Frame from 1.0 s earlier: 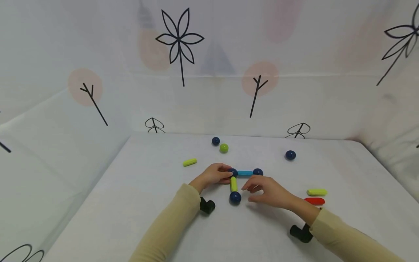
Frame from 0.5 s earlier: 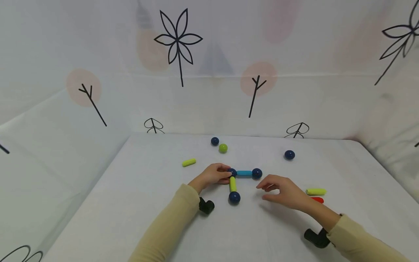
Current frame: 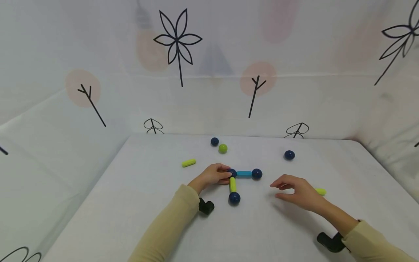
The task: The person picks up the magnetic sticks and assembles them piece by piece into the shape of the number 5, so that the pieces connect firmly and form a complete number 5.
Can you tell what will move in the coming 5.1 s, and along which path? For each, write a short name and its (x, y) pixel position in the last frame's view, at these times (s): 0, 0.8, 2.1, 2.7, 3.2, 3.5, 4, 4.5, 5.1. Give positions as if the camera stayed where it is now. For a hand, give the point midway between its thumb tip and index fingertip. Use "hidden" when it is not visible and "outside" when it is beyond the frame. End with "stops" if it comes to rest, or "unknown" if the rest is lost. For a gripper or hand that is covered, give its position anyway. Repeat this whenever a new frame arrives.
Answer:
lime green magnetic stick: (321, 191) (321, 191) (315, 191) (314, 190) (311, 190) (306, 188) (293, 188) (279, 187) (266, 188)
right hand: (280, 193) (300, 192) (321, 193) (320, 192) (318, 191) (311, 191) (299, 189) (285, 188) (271, 190)

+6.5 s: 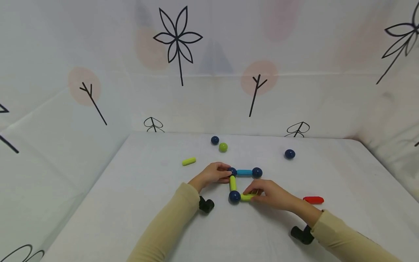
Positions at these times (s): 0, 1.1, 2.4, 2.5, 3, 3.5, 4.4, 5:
right hand: (253, 198) (269, 187) (279, 170) (279, 169) (281, 165) (288, 160) (298, 154) (293, 159)

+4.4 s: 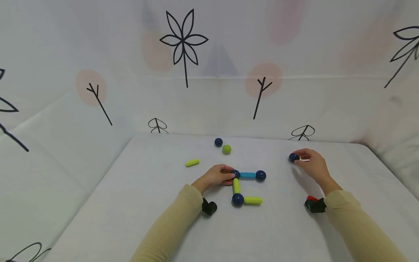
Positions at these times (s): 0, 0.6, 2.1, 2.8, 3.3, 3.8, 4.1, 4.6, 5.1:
dark blue magnetic ball: (294, 157) (291, 163) (273, 183) (268, 197) stops
right hand: (302, 157) (298, 162) (279, 186) (273, 200) (277, 202) (290, 201) (299, 201) (310, 199) (317, 201)

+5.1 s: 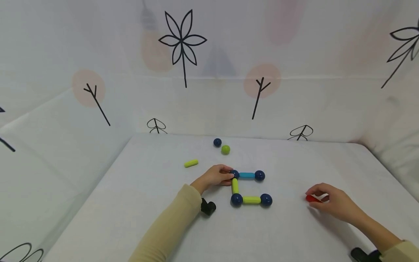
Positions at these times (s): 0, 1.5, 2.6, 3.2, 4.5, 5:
red magnetic stick: (314, 199) (298, 212) (273, 216) (269, 216) stops
left hand: (239, 174) (239, 174) (239, 174) (239, 174) (231, 158) (231, 147)
right hand: (315, 201) (298, 205) (275, 204) (272, 204) stops

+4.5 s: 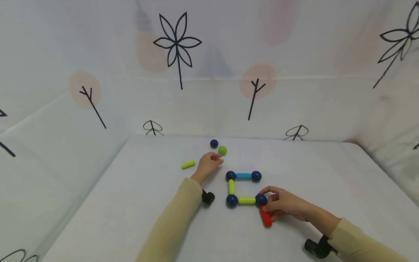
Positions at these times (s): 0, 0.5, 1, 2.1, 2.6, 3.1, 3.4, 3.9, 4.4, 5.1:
green magnetic ball: (222, 151) (222, 151) (222, 150) (223, 154) (224, 159) (232, 174) (240, 185) (253, 210) (258, 228) (263, 232)
left hand: (228, 159) (228, 148) (229, 149) (230, 153) (231, 159) (238, 172) (245, 185) (257, 210) (264, 228) (270, 230)

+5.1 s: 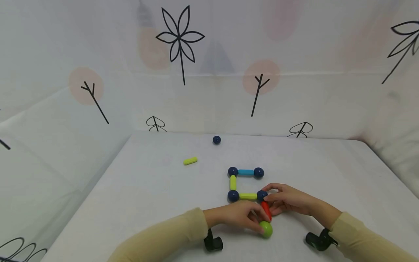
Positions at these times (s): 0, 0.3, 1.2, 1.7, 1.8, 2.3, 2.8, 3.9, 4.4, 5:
lime green magnetic stick: (191, 161) (191, 161) (191, 161) (191, 161) (191, 161) (191, 161) (191, 161) (190, 161) (192, 162) (201, 168)
left hand: (272, 228) (272, 228) (265, 220) (252, 211) (249, 208) (233, 195) (213, 174) (197, 162) (197, 163) (206, 169)

